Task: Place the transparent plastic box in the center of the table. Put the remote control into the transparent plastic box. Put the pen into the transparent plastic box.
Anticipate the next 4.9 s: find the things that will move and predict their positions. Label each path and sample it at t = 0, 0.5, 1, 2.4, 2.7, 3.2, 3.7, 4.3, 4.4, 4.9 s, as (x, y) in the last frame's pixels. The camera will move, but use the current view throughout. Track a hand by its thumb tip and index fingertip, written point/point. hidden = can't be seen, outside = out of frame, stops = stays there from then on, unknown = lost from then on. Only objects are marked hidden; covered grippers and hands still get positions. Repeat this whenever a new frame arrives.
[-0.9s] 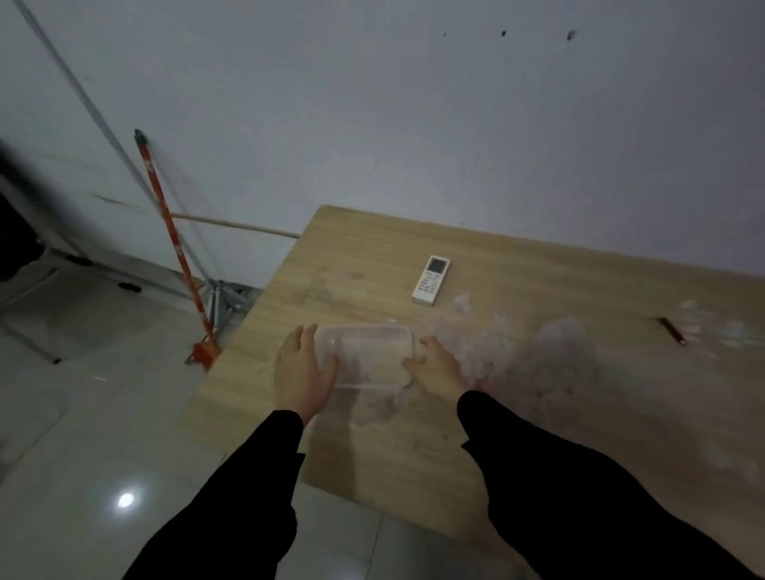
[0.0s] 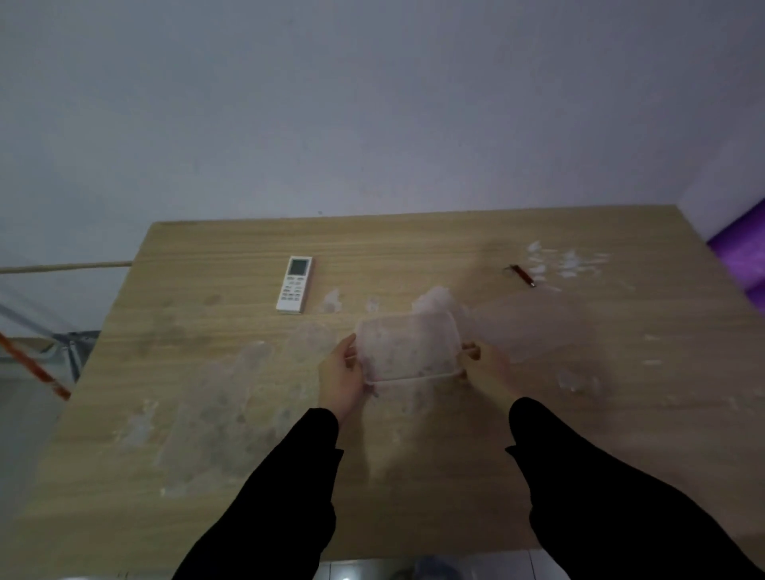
transparent plastic box: (409, 348) (422, 340) (423, 344) (429, 341) (432, 337) (427, 342) (427, 342) (429, 337) (431, 335) (444, 339)
white remote control: (294, 283) (294, 283) (306, 279) (431, 350) stops
dark red pen: (522, 275) (522, 275) (522, 275) (525, 273) (495, 261) (442, 307) (437, 330) stops
translucent plastic lid: (524, 325) (524, 325) (524, 325) (524, 325) (524, 325) (524, 325) (524, 325) (521, 324) (517, 314) (450, 315)
left hand: (361, 356)/(356, 335) (320, 318)/(314, 306) (317, 301)/(299, 290) (401, 338)/(398, 315) (407, 320)/(404, 290) (407, 317)/(413, 313) (392, 324)/(390, 330) (416, 344)/(419, 323) (429, 334)/(430, 320) (423, 324)/(434, 321)
right hand: (458, 353)/(454, 354) (467, 348)/(465, 356) (468, 346)/(466, 353) (518, 278)/(527, 285) (500, 267)/(496, 264) (446, 311)/(446, 304) (449, 328)/(447, 331) (544, 317)/(569, 293) (549, 294)/(557, 272) (455, 337)/(447, 324)

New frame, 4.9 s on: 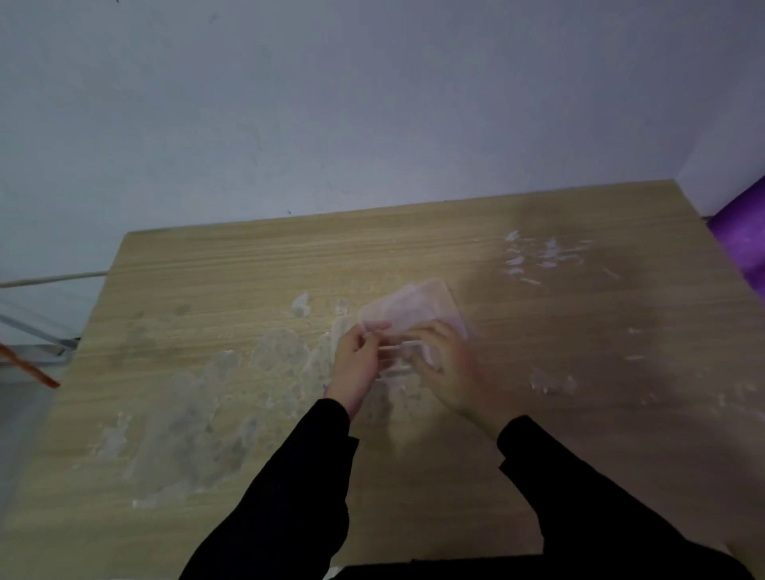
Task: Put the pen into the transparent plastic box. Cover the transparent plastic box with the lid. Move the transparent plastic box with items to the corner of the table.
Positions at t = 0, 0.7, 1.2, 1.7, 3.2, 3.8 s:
transparent plastic box: (397, 349) (388, 348) (386, 348) (382, 347) (380, 346) (483, 281)
white remote control: (394, 356) (394, 356) (394, 356) (394, 356) (386, 357) (489, 290)
dark red pen: (404, 339) (404, 339) (404, 339) hidden hidden (501, 273)
translucent plastic lid: (414, 319) (387, 341) (387, 344) (384, 345) (389, 342) (480, 282)
left hand: (377, 334)/(390, 329) (345, 333)/(331, 326) (343, 338)/(329, 328) (366, 346)/(352, 313) (347, 356)/(331, 334) (457, 304)/(435, 270)
right hand: (407, 348)/(401, 333) (440, 360)/(437, 333) (434, 356)/(432, 315) (397, 344)/(411, 309) (419, 346)/(439, 318) (520, 311)/(519, 297)

